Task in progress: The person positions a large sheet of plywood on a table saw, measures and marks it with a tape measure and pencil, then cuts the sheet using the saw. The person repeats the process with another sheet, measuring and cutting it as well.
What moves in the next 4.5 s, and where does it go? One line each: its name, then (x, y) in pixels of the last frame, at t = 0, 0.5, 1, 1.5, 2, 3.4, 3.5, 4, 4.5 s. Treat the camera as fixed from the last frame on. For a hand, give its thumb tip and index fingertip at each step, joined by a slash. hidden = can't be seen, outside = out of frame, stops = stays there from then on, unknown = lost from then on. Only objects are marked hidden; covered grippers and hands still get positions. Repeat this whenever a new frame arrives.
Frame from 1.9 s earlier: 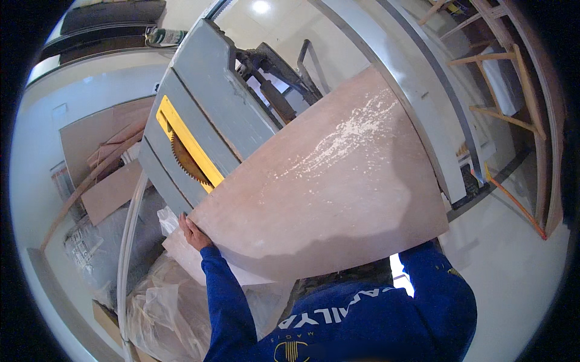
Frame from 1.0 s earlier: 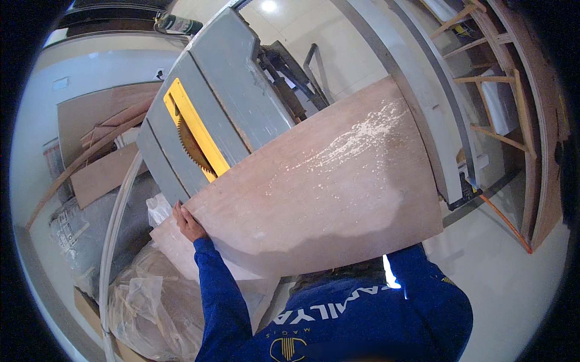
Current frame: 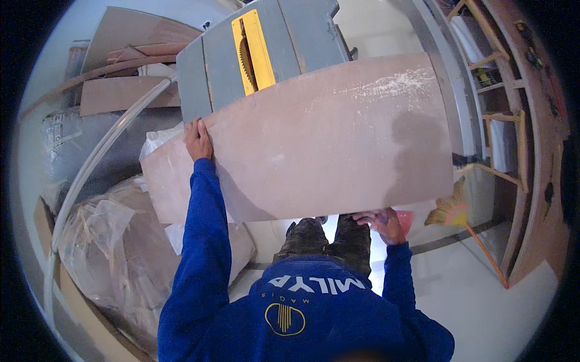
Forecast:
large plywood sheet: (281, 149) (277, 151) (274, 150) (281, 152) (285, 153) (272, 152) (271, 148) (268, 150) (275, 125)
left hand: (201, 123)/(200, 119) (211, 110)/(209, 107) (212, 105)/(207, 100) (181, 207)/(186, 206) (185, 206)/(193, 203) (187, 198)/(195, 192) (189, 196)/(196, 191) (189, 196)/(194, 192) (236, 201)/(245, 195)
right hand: (376, 207)/(371, 202) (394, 184)/(375, 186) (398, 184)/(376, 184) (396, 166)/(407, 147) (399, 141)/(405, 115) (406, 130)/(410, 106) (406, 129)/(411, 106) (410, 127)/(415, 105) (422, 116)/(429, 89)

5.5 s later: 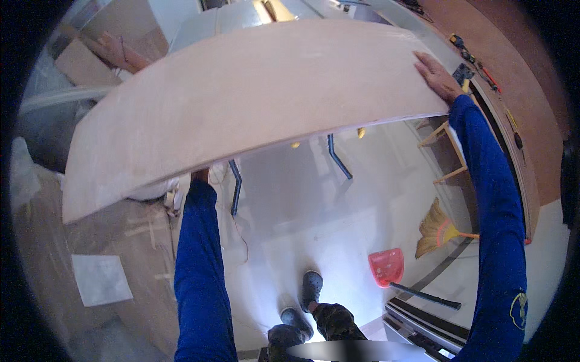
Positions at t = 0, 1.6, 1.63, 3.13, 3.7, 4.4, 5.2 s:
large plywood sheet: (272, 72) (279, 93) (280, 93) (275, 85) (281, 84) (276, 89) (273, 77)
left hand: (206, 144)/(198, 137) (96, 202)/(110, 207) (96, 203)/(110, 207) (100, 192)/(113, 195) (101, 190)/(115, 193) (103, 191)/(112, 196) (102, 187)/(106, 195)
right hand: (416, 64)/(416, 53) (411, 84)/(409, 57) (411, 84)/(409, 57) (402, 75)/(401, 50) (393, 68)/(393, 46) (391, 62)/(391, 43) (412, 85)/(408, 62)

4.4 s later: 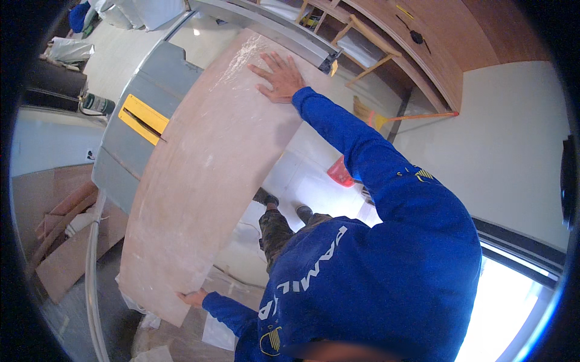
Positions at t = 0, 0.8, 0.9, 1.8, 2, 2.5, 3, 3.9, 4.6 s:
large plywood sheet: (204, 169) (198, 168) (198, 166) (195, 172) (192, 172) (194, 163) (194, 164) (183, 160) (168, 154)
left hand: (175, 293)/(176, 287) (175, 292)/(176, 292) (176, 291)/(175, 292) (174, 292)/(176, 286) (173, 290)/(177, 285) (172, 290)/(174, 284) (168, 288)/(173, 286) (166, 286)/(167, 285) (156, 283)/(162, 280)
right hand: (259, 85)/(251, 65) (285, 96)/(274, 80) (284, 96)/(273, 79) (283, 91)/(270, 75) (281, 90)/(268, 74) (278, 88)/(264, 72) (271, 86)/(257, 70) (260, 82)/(247, 67) (246, 74)/(232, 61)

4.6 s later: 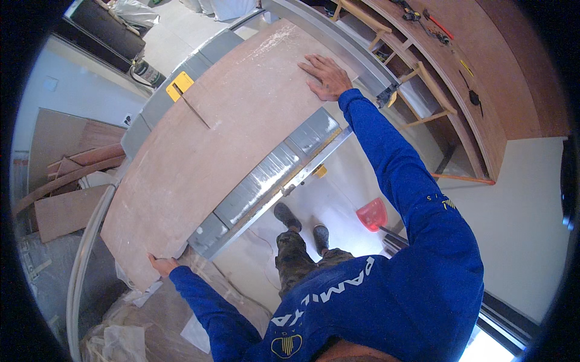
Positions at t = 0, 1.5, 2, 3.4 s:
large plywood sheet: (208, 134) (201, 125) (205, 124) (206, 121)
left hand: (147, 253)/(154, 253) (142, 240)/(151, 241) (151, 237)/(146, 244) (126, 141)/(126, 147)
right hand: (310, 81)/(300, 64) (293, 70)/(283, 52) (289, 66)/(280, 49) (283, 61)/(275, 45)

